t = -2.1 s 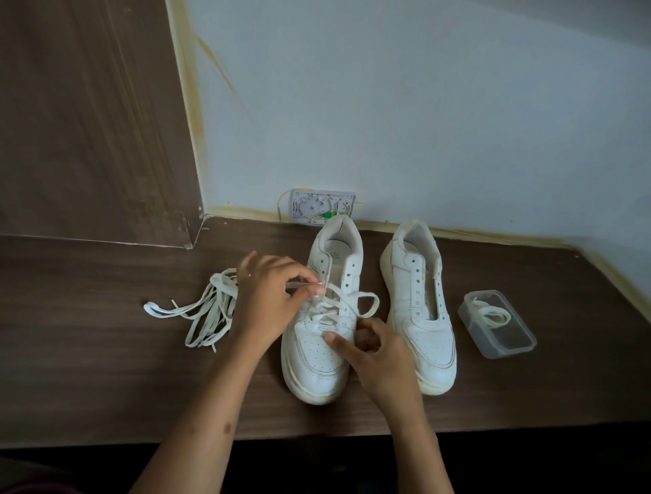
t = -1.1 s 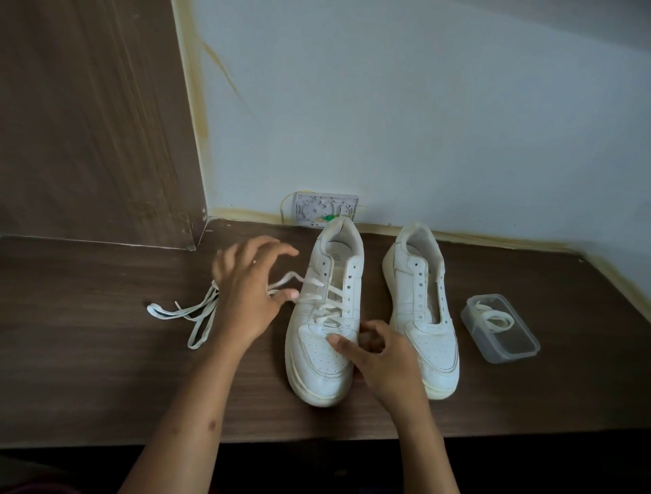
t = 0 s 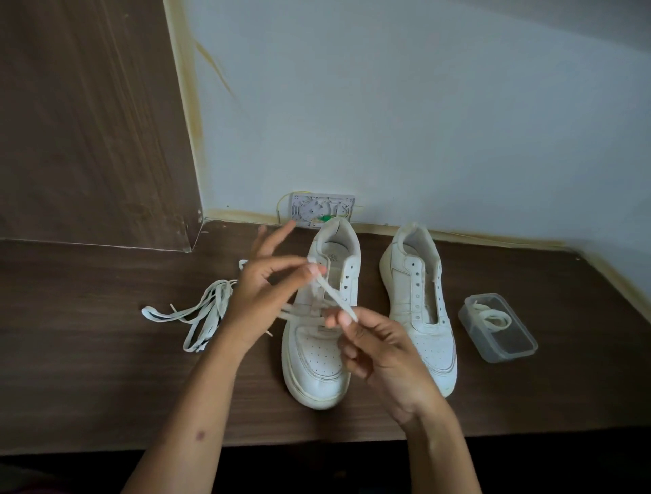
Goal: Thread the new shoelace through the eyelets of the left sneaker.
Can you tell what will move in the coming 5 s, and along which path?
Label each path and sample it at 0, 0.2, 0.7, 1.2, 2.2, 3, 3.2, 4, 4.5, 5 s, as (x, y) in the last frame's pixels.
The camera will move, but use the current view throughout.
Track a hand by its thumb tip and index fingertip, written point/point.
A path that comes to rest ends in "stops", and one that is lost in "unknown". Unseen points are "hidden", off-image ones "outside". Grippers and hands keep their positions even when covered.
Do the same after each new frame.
white shoelace: (330, 291) (326, 290) (337, 283) (335, 303) (337, 304) (335, 278) (339, 286) (340, 288) (340, 286) (334, 290)
left hand: (319, 268)/(324, 262) (276, 253)/(277, 256) (313, 261)/(317, 265) (331, 278)/(330, 256) (341, 283)/(348, 275) (333, 281)/(334, 279) (324, 296)/(337, 287) (283, 289)/(325, 249) (278, 296)/(327, 252) (279, 294)/(324, 249)
right hand: (334, 319)/(323, 328) (381, 311)/(366, 319) (370, 309)/(358, 313) (367, 312)/(361, 307) (354, 291)/(362, 273) (338, 282)/(347, 291) (343, 286)/(343, 291) (461, 299)/(462, 293) (429, 288)/(427, 285) (379, 288)/(377, 286)

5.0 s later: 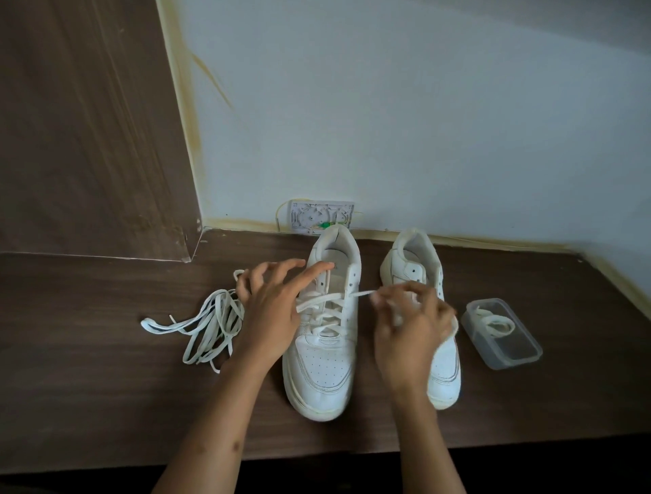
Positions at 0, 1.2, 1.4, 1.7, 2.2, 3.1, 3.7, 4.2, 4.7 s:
left hand: (279, 303)/(324, 257) (305, 284)/(294, 313) (328, 317)/(321, 323) (341, 302)/(351, 303) (290, 262)/(294, 264) (297, 261)/(302, 258) (305, 267)/(307, 263) (277, 252)/(279, 251) (235, 246)/(235, 246)
right hand: (379, 296)/(377, 294) (395, 295)/(405, 282) (390, 298)/(395, 282) (334, 322)/(333, 307) (355, 321)/(349, 322) (369, 333)/(363, 340) (350, 320)/(350, 294) (362, 315)/(351, 319) (384, 318)/(381, 323)

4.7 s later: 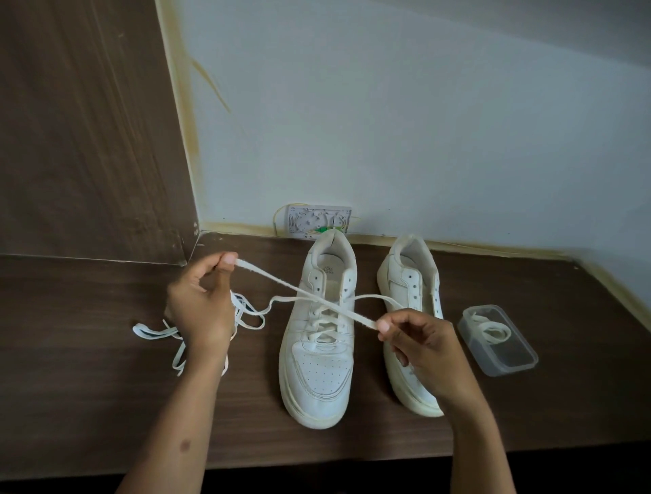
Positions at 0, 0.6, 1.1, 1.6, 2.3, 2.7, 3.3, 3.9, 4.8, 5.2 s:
white shoelace: (319, 299) (334, 319) (323, 318) (365, 299) (331, 326) (327, 325) (324, 308) stops
left hand: (231, 250)/(231, 250) (338, 295)/(344, 285) (325, 285)/(327, 280) (329, 299)/(335, 292) (337, 298)/(338, 284) (337, 290)/(338, 284) (299, 283)/(324, 268) (288, 290)/(320, 268) (296, 282)/(318, 265) (307, 276)/(313, 268)
right hand: (380, 324)/(377, 329) (349, 302)/(360, 295) (333, 298)/(346, 303) (333, 306)/(337, 314) (347, 300)/(345, 301) (344, 293)/(342, 293) (365, 293)/(365, 286) (379, 292)/(383, 280) (373, 301)/(367, 293) (370, 328)/(381, 340)

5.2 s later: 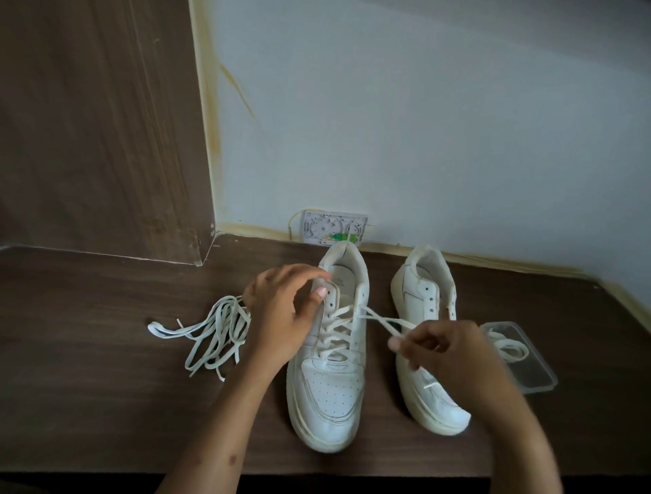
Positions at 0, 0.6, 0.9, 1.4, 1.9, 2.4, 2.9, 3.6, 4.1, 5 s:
white shoelace: (342, 316) (362, 302) (333, 318) (340, 320) (348, 312) (375, 310) (375, 305) (345, 316) (344, 322) (343, 324)
left hand: (324, 284)/(330, 276) (348, 296)/(351, 315) (290, 259)/(305, 266) (311, 268)/(318, 271) (391, 319)/(375, 288) (374, 307)/(375, 320) (386, 331)/(380, 321) (323, 283)/(334, 282) (347, 295)/(351, 283) (355, 302)/(350, 279)
right hand: (387, 340)/(397, 353) (427, 296)/(429, 274) (409, 310)/(414, 286) (371, 332)/(367, 311) (403, 301)/(413, 253) (418, 298)/(433, 261) (423, 300)/(429, 281) (382, 386)/(378, 368) (384, 322)/(381, 328) (350, 319)/(357, 279)

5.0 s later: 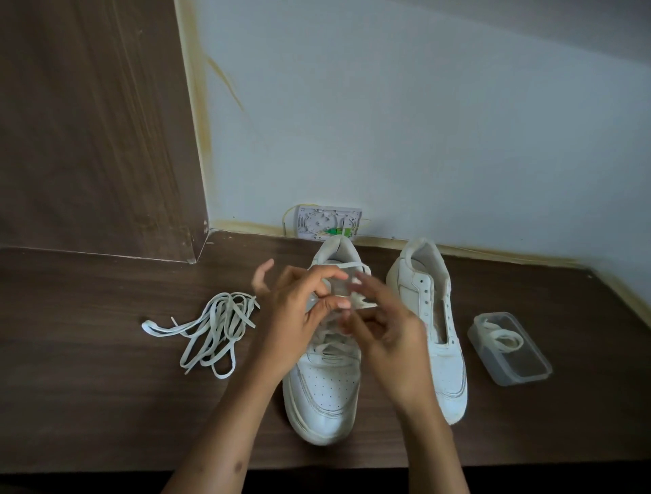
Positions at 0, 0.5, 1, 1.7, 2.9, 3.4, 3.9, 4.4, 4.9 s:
white shoelace: (338, 318) (334, 311) (332, 312) (333, 317) (330, 310) (320, 298) (322, 300) (326, 307) (328, 307)
left hand: (349, 295)/(343, 273) (307, 295)/(333, 277) (308, 302)/(323, 280) (327, 298)/(325, 297) (263, 263)/(260, 258) (231, 262)/(231, 259) (273, 271)/(272, 274) (291, 275)/(294, 270) (299, 277)/(297, 282)
right hand: (344, 313)/(351, 272) (354, 319)/(344, 308) (347, 306)/(341, 295) (339, 319)/(367, 315) (329, 340)/(359, 341) (327, 338)/(358, 344) (327, 337)/(358, 344) (376, 313)/(370, 284) (365, 319)/(362, 318)

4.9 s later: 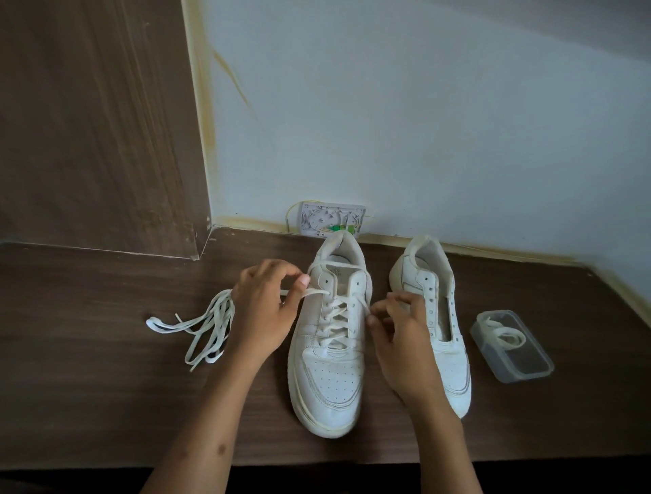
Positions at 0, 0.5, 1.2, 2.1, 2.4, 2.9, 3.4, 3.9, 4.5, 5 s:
white shoelace: (334, 305) (335, 305) (352, 283) (346, 294) (346, 295) (347, 301) (341, 305) (338, 308) (338, 310) (336, 326)
left hand: (305, 274)/(302, 279) (318, 275)/(319, 274) (320, 283)/(329, 284) (342, 300)/(343, 292) (333, 296)/(331, 294) (337, 284)/(333, 271) (330, 281)/(347, 260) (314, 292)/(339, 271) (320, 286)/(326, 275) (310, 288)/(329, 268)
right hand: (371, 316)/(368, 315) (390, 312)/(386, 291) (423, 285)/(419, 287) (366, 303)/(362, 288) (389, 305)/(386, 290) (408, 308)/(398, 287) (353, 308)/(350, 295) (355, 300)/(355, 290) (348, 292)/(345, 285) (340, 283)/(334, 278)

